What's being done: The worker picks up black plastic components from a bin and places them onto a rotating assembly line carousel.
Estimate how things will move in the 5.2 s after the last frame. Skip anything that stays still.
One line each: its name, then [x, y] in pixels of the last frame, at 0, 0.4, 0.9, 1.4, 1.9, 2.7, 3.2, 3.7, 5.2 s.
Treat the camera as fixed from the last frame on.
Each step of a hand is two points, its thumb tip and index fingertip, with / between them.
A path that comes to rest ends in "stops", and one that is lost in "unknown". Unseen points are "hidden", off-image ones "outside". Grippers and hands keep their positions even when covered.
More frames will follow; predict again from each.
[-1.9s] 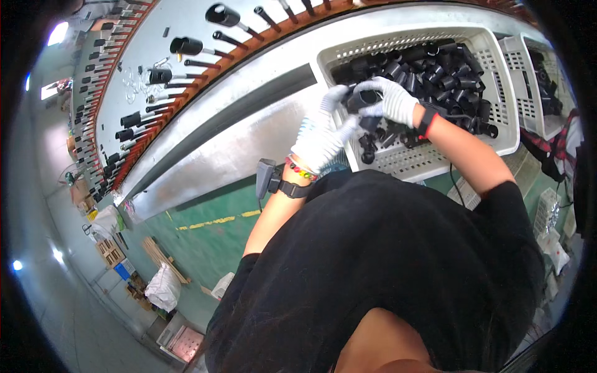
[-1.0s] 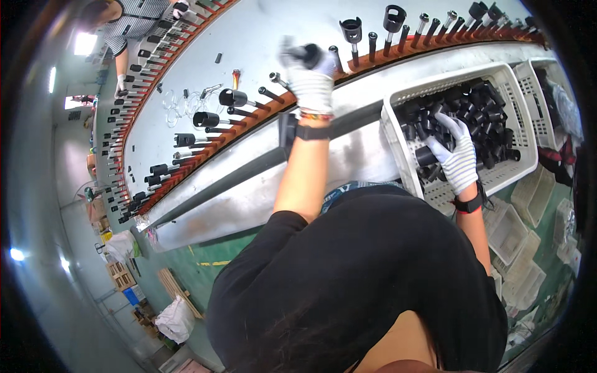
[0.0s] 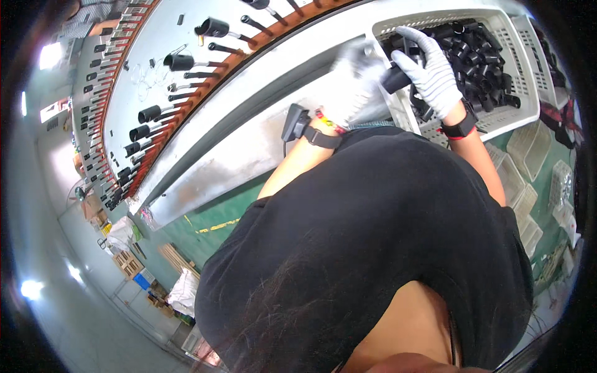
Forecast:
black plastic cup-shaped part: [396, 79] [362, 28] outside [148, 110] [148, 110] [148, 110] [148, 110] hidden hidden
black plastic cup-shaped part: hidden hidden [452, 49] [417, 28] [436, 56] outside [236, 20] [195, 58] [147, 109]
black plastic cup-shaped part: hidden hidden hidden hidden hidden hidden outside hidden [149, 118]
left hand: [386, 73]/[372, 46] [377, 46]/[361, 19] outside [242, 20]/[214, 19] [403, 81]/[417, 60] outside [247, 19]/[234, 21] [201, 49]/[192, 58] [393, 59]/[393, 54]
right hand: [397, 56]/[401, 33] [422, 58]/[425, 31] [433, 64]/[435, 45] [402, 49]/[397, 38] [402, 72]/[398, 64] [408, 138]/[405, 130] outside outside [426, 126]/[417, 113]

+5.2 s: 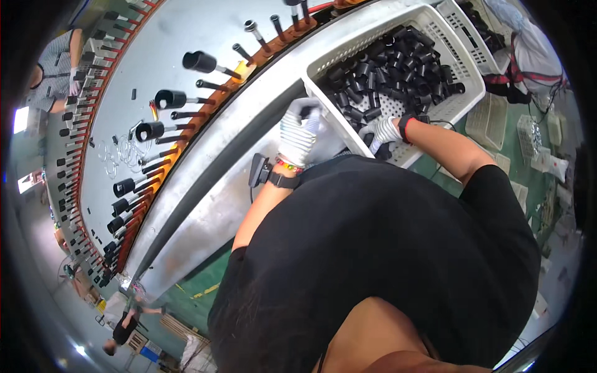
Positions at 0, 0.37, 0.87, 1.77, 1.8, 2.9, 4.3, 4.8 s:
black plastic cup-shaped part: hidden [373, 131] [367, 116] [253, 20] [255, 22] [179, 98] [179, 98] hidden
black plastic cup-shaped part: hidden hidden [404, 123] [440, 83] [444, 76] outside [118, 191] [118, 191]
black plastic cup-shaped part: hidden hidden [390, 102] [417, 58] [421, 54] [424, 59] hidden [211, 57]
left hand: [319, 110]/[318, 104] [368, 157]/[368, 133] [368, 130]/[358, 111] [277, 21]/[256, 21] [283, 26]/[258, 25] [272, 25]/[257, 17] [271, 118]/[250, 98] [333, 123]/[329, 109]
right hand: [372, 157]/[362, 145] [380, 143]/[365, 129] [395, 110]/[380, 91] [415, 67]/[403, 50] [417, 63]/[406, 45] [427, 54]/[411, 45] [240, 51]/[225, 34] [398, 99]/[399, 76]

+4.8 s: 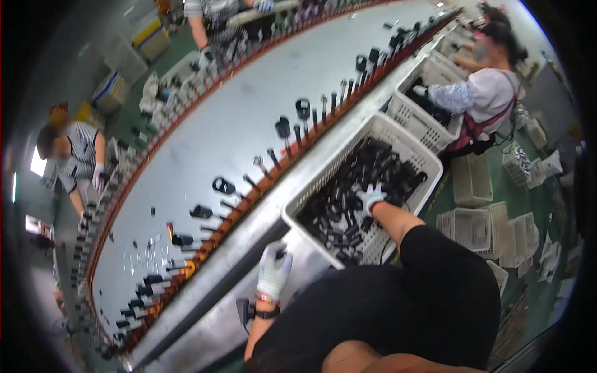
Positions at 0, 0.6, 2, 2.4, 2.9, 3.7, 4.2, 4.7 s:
black plastic cup-shaped part: hidden hidden [352, 243] [246, 221] [182, 244] [165, 287] stops
black plastic cup-shaped part: hidden hidden hidden hidden hidden [319, 234] [294, 204] [257, 157]
left hand: [288, 255]/[284, 246] [331, 271]/[326, 260] [346, 230]/[332, 212] [244, 197]/[234, 195] [200, 220]/[195, 220] [330, 238]/[322, 215] [308, 206]/[294, 185] [270, 154]/[257, 147]
right hand: [361, 215]/[360, 193] [371, 242]/[367, 229] [340, 211]/[326, 226] [379, 218]/[375, 196] [370, 244]/[367, 232] [328, 224]/[327, 221] [355, 210]/[348, 201] [355, 214]/[349, 211]

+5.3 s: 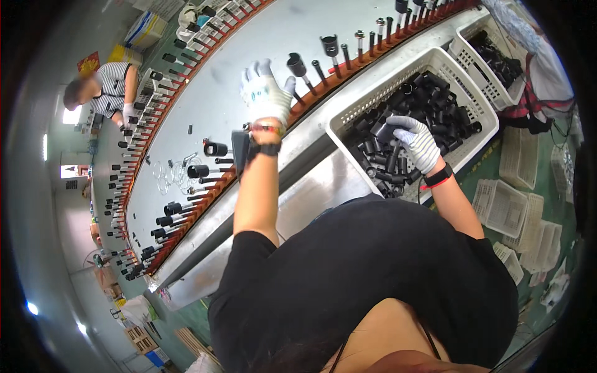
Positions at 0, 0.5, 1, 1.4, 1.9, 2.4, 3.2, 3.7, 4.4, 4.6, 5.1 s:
black plastic cup-shaped part: [254, 100] [220, 140] [220, 140] [220, 140] [220, 140] hidden hidden hidden hidden hidden hidden
black plastic cup-shaped part: [387, 132] [365, 93] [308, 49] [293, 50] [243, 94] [216, 131] [205, 153] [205, 153] hidden hidden hidden
black plastic cup-shaped part: hidden [401, 83] [408, 82] [409, 74] [340, 53] [278, 56] [280, 70] [280, 70] [280, 70] [280, 70] hidden
black plastic cup-shaped part: hidden hidden hidden hidden hidden hidden hidden hidden [380, 110] [362, 121] [251, 104]
black plastic cup-shaped part: hidden hidden hidden hidden hidden hidden hidden hidden [394, 118] [378, 105] [351, 134]
left hand: [291, 79]/[270, 61] [374, 115]/[358, 86] [323, 49]/[306, 48] [303, 59]/[281, 61] [266, 99]/[256, 102] [232, 133]/[226, 135] [320, 174]/[309, 158] [324, 170]/[315, 157] [387, 121]/[378, 104] [379, 129]/[368, 110] [272, 89]/[255, 91]
right hand: [396, 131]/[389, 122] [404, 114]/[401, 112] [412, 112]/[407, 93] [417, 102]/[419, 80] [373, 54]/[367, 48] [292, 58]/[290, 58] [429, 118]/[429, 99] [430, 97]/[436, 94] [392, 114]/[396, 106] [383, 118]/[385, 111] [367, 130]/[363, 118]

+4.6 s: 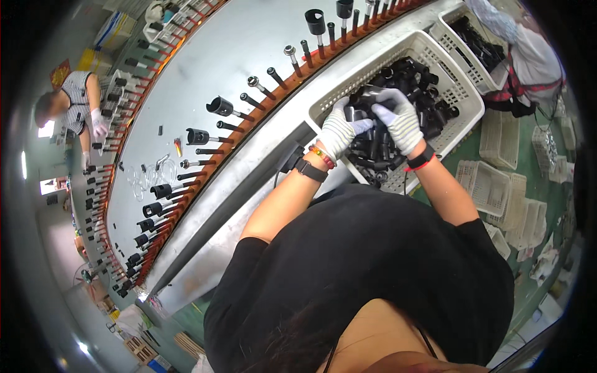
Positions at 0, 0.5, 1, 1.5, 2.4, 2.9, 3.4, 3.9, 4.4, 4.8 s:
black plastic cup-shaped part: [353, 114] [223, 98] [207, 120] [185, 150] [185, 150] [185, 150] hidden hidden hidden hidden
black plastic cup-shaped part: [375, 97] [343, 130] [303, 129] [290, 124] [220, 82] [177, 131] [192, 148] stops
black plastic cup-shaped part: hidden hidden hidden [306, 144] [347, 109] [272, 42] [250, 77] stops
left hand: [370, 121]/[356, 100] [246, 79]/[227, 82] [221, 106]/[208, 107] [256, 142]/[214, 141] [245, 75]/[238, 76] [212, 116]/[205, 119] [217, 158]/[200, 162] [276, 170]/[269, 161] [280, 175]/[277, 167] [283, 171]/[281, 163]
right hand: [376, 109]/[378, 101] [360, 125]/[354, 110] [328, 120]/[325, 107] [320, 119]/[314, 103] [356, 86]/[347, 93] [286, 38]/[288, 35] [303, 87]/[301, 80] [366, 153]/[360, 147] [370, 163]/[353, 138] [368, 160]/[354, 134]

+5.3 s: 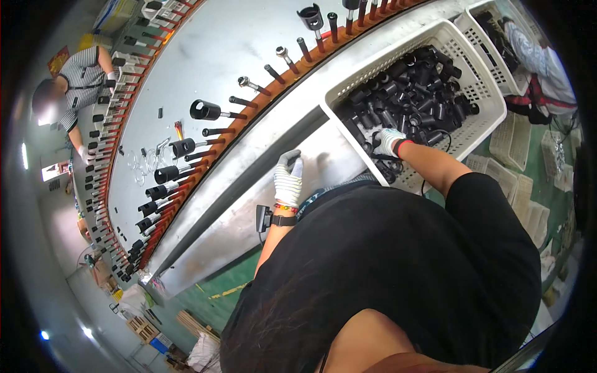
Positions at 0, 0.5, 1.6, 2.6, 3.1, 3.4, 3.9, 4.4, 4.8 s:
black plastic cup-shaped part: hidden [340, 139] [145, 196] [133, 261] [133, 261] [133, 261] hidden hidden hidden
black plastic cup-shaped part: hidden hidden [232, 171] [131, 268] stops
black plastic cup-shaped part: hidden hidden hidden hidden hidden hidden [340, 171] [337, 147] [175, 171]
black plastic cup-shaped part: hidden hidden hidden hidden hidden hidden [345, 144] [356, 154] [366, 156]
left hand: [299, 160]/[298, 153] [358, 147]/[346, 110] [170, 157]/[163, 163] [220, 202]/[210, 203] [280, 174]/[270, 166] [293, 167]/[287, 160] [319, 152]/[341, 140] [354, 162]/[351, 145] [185, 154]/[171, 161]
right hand: [377, 153]/[377, 140] [357, 142]/[353, 130] [313, 126]/[297, 109] [364, 142]/[362, 129] [379, 168]/[376, 150] [377, 171]/[374, 154] [354, 175]/[331, 154] [345, 172]/[338, 142] [362, 172]/[361, 156]

